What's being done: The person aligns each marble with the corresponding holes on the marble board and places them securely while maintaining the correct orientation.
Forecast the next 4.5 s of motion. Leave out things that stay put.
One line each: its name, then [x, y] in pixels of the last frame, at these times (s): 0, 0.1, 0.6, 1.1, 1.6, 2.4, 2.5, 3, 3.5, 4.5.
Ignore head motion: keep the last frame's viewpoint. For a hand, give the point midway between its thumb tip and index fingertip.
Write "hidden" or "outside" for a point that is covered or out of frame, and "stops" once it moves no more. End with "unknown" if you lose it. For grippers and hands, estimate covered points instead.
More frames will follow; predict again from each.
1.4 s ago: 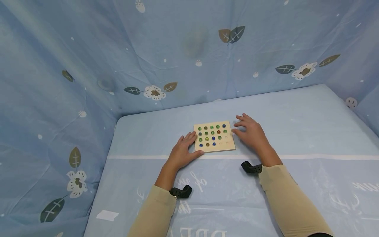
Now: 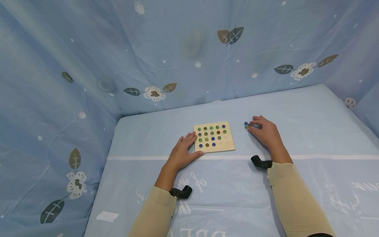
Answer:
amber brown marble: [249, 126] [248, 126] [245, 126] [243, 126] [243, 127] [233, 130] [230, 132] [221, 140] [220, 142] [220, 143]
right hand: [248, 126] [248, 126] [245, 127] [240, 126] [242, 127] [231, 131] [228, 133] [219, 143] [218, 145] [219, 141]

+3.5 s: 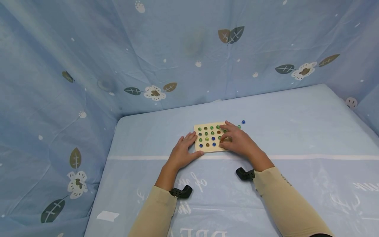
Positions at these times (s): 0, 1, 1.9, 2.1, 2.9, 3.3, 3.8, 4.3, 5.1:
green marble: [239, 127] [239, 127] [239, 127] [239, 127] [240, 127] [239, 128] [237, 128] [228, 134] hidden
right hand: [219, 145] [219, 141] [236, 126] [236, 126] [237, 128] [237, 129] [235, 129] [227, 136] unknown

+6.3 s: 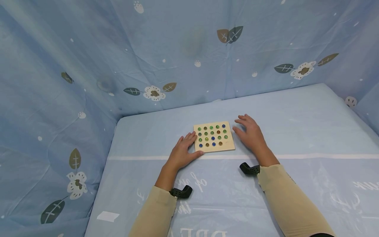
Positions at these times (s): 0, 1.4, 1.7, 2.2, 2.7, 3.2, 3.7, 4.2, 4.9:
blue marble: hidden [244, 125] [245, 126] [245, 127] [241, 128] [232, 136] [228, 140] [227, 141] hidden
right hand: [233, 124] [241, 124] [241, 125] [243, 125] [239, 130] [229, 138] [226, 143] [225, 144] unknown

